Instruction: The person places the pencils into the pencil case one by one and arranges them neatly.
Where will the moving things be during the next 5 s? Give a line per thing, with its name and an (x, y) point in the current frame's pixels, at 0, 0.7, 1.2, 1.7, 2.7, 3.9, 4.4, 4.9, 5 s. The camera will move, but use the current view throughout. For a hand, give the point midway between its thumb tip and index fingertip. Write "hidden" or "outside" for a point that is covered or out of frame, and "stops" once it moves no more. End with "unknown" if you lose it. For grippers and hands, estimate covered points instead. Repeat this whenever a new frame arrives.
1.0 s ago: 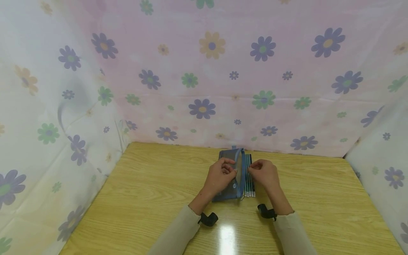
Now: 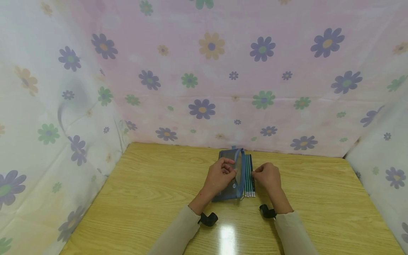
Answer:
black pencil: (252, 176) (254, 176) (255, 177) (256, 176) (249, 173) (242, 171) hidden hidden hidden
right hand: (250, 175) (250, 177) (252, 178) (252, 178) (244, 173) (237, 170) (236, 170) (241, 169) (242, 168)

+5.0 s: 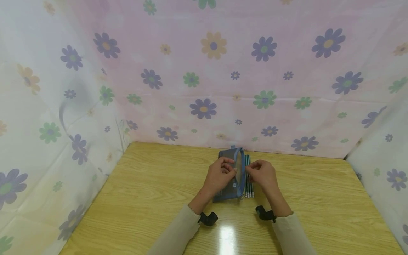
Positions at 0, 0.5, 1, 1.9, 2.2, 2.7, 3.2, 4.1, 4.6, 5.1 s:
green striped pencil: (251, 176) (251, 176) (251, 176) (254, 177) (256, 177) (257, 177) (255, 174) (246, 171) (243, 170) (242, 170)
right hand: (243, 168) (248, 172) (249, 176) (249, 179) (253, 177) (254, 178) (251, 177) (241, 172) (238, 170) (237, 169)

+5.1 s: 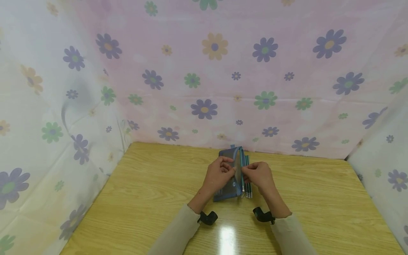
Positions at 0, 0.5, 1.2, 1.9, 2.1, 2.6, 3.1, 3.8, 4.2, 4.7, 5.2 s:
right hand: (238, 170) (238, 169) (244, 168) (248, 176) (248, 177) (248, 178) (251, 179) (251, 179) (248, 178) (246, 176) (241, 173)

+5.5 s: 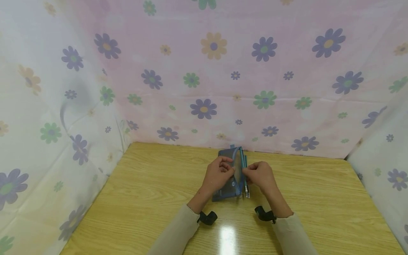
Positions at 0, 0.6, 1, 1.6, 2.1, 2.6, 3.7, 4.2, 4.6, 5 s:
green striped pencil: (247, 176) (247, 176) (247, 176) (247, 176) (247, 176) (247, 176) (252, 177) (257, 178) (256, 178) (255, 175)
right hand: (240, 172) (237, 170) (239, 170) (244, 171) (246, 176) (246, 177) (249, 179) (253, 180) (253, 180) (250, 179)

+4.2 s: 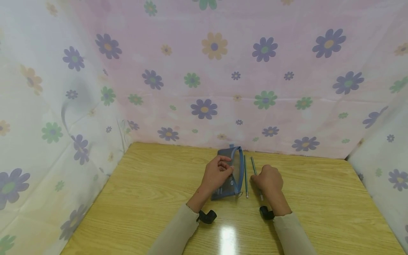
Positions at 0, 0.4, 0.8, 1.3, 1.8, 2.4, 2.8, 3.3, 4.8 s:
green striped pencil: (257, 178) (257, 178) (255, 175) (252, 173) (246, 172) (243, 170) (241, 170) hidden hidden
right hand: (254, 180) (253, 180) (250, 179) (247, 176) (242, 172) (238, 169) (238, 169) (237, 168) (244, 173)

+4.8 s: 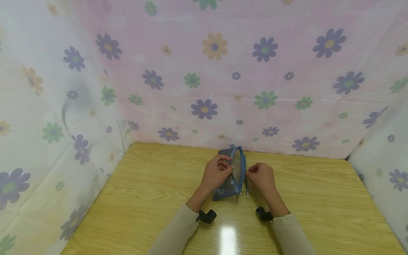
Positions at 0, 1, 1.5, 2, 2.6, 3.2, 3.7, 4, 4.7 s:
right hand: (244, 173) (247, 180) (249, 180) (248, 180) (242, 174) (240, 170) (238, 170) (238, 171) (241, 171)

